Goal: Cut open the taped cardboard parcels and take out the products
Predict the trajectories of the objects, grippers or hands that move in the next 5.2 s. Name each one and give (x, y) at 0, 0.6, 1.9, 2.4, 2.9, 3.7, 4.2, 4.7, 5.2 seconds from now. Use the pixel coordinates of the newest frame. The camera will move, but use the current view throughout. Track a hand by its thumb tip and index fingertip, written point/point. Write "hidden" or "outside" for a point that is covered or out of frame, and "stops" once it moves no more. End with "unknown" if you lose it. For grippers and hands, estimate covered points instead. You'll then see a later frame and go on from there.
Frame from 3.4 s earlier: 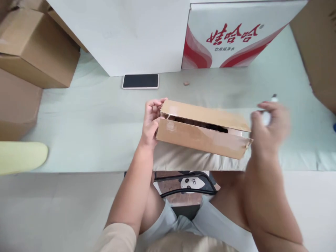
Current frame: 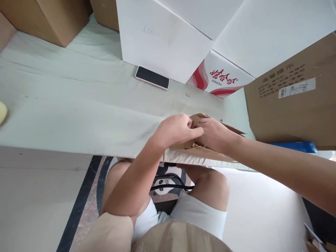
long brown cardboard parcel: (210, 140) (207, 143) (212, 135) (221, 123) (225, 121) stops
yellow WATER product box: hidden (211, 137) (229, 133) (244, 187) outside outside (208, 162) (182, 72) (274, 167)
left hand: (197, 131)/(182, 128) (188, 129)/(180, 127) (191, 128)/(183, 131) (201, 120)/(192, 129) outside/(229, 231) outside/(194, 229) (214, 203)/(183, 140) (175, 83)/(173, 89) (169, 134)/(169, 123)
right hand: (197, 134)/(196, 143) (234, 145)/(227, 146) (267, 131)/(241, 129) unknown

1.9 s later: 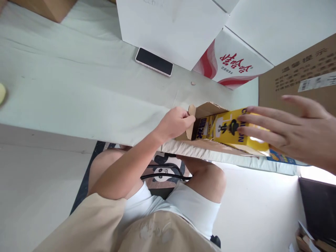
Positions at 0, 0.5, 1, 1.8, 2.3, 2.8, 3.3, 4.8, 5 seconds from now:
long brown cardboard parcel: (213, 130) (224, 117) (229, 115) (229, 115) (229, 115) (229, 115) (229, 115) (216, 120) (235, 116)
yellow WATER product box: (231, 128) (239, 185) outside outside (200, 158) (182, 54) (276, 167) (266, 91) (266, 91)
left hand: (189, 120)/(179, 123) (202, 112)/(190, 121) outside/(217, 224) outside/(184, 218) (201, 202)/(176, 132) (170, 66)/(171, 74) (167, 125)/(168, 114) (168, 130)/(170, 121) (168, 130)/(171, 121)

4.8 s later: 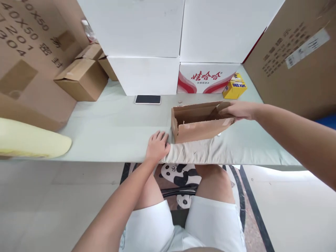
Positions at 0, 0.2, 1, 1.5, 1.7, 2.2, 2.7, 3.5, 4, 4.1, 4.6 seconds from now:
long brown cardboard parcel: (202, 122) (216, 114) (248, 99) (242, 84) (239, 80) stops
white utility knife: (218, 127) (218, 127) (218, 127) (218, 127) (218, 127) (218, 127) (218, 127) (218, 127) (218, 127) (218, 127) (213, 119)
taped brown cardboard parcel: (82, 79) (82, 79) (82, 79) (82, 79) (82, 79) (82, 79) (84, 82) (93, 99) (155, 120) (161, 116) (166, 112)
left hand: (166, 144)/(167, 136) (165, 144)/(167, 136) (163, 143)/(166, 136) (163, 143)/(166, 137) (164, 143)/(166, 137) (164, 146)/(166, 139) (79, 81)/(62, 81) (97, 110)/(77, 97) (144, 133)/(132, 121) (154, 129)/(141, 116) (157, 126)/(145, 114)
right hand: (216, 114)/(215, 112) (243, 120)/(239, 117) (265, 96)/(263, 99) (251, 85)/(241, 85) (225, 95)/(219, 99) (171, 147)/(170, 139) (171, 147)/(170, 140) (173, 144)/(171, 140) (180, 135)/(177, 131) (193, 127)/(192, 122) (210, 125)/(208, 121)

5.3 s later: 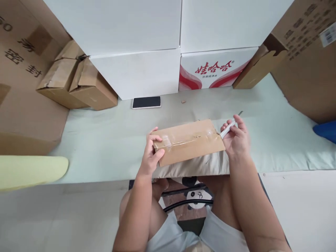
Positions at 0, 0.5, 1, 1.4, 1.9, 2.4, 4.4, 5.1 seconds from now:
white utility knife: (229, 127) (274, 131) (228, 158) (228, 162) (249, 168) (274, 133) hidden (224, 126)
taped brown cardboard parcel: (188, 141) (191, 145) (196, 146) (196, 146) (195, 147) (195, 146) (196, 146) (190, 152)
yellow puff snack box: hidden hidden hidden hidden hidden hidden (195, 144) (187, 151)
left hand: (164, 150)/(159, 143) (165, 151)/(162, 143) (172, 154)/(168, 145) (172, 154)/(168, 147) (172, 154)/(167, 147) (169, 153)/(166, 145) (165, 146)/(159, 150) (145, 161)/(163, 156)
right hand: (229, 129)/(235, 119) (247, 123)/(245, 122) (185, 157)/(188, 157) (182, 154)/(185, 156) (197, 155)/(200, 158) (237, 135)/(243, 140) unknown

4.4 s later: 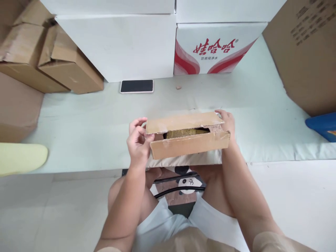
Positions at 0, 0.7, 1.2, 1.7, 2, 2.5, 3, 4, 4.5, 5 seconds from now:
taped brown cardboard parcel: (188, 134) (182, 141) (189, 139) (184, 140) (189, 138) (206, 104) (212, 99) stops
yellow puff snack box: (186, 132) (177, 140) (177, 144) (155, 146) (164, 135) (209, 79) (222, 140) (154, 129) (144, 17) (214, 49)
left hand: (153, 133)/(147, 138) (127, 150)/(151, 145) (133, 160)/(141, 145) (123, 165)/(139, 143) (112, 166)/(121, 137) (108, 161)/(115, 133) (112, 157)/(134, 127) (139, 139)/(139, 136) (54, 31)/(101, 64) (100, 190)/(103, 203)

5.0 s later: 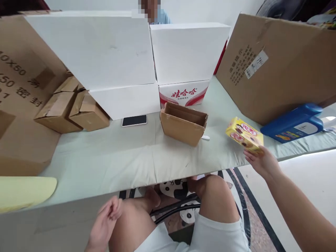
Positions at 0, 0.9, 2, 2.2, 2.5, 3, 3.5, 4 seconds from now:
taped brown cardboard parcel: (183, 124) (183, 124) (228, 112) (223, 107) (213, 95) (202, 98) stops
yellow puff snack box: (181, 99) (210, 99) (203, 100) (203, 100) hidden hidden hidden hidden
small brown cardboard parcel: (89, 111) (89, 111) (89, 111) (89, 111) (89, 111) (89, 111) (89, 111) (84, 122)
left hand: (110, 201)/(110, 219) (139, 148)/(138, 160) (136, 150)/(136, 159) (139, 147)/(139, 158) (144, 142)/(142, 152) (132, 147)/(135, 157) (114, 152)/(119, 161) (107, 151)/(111, 162)

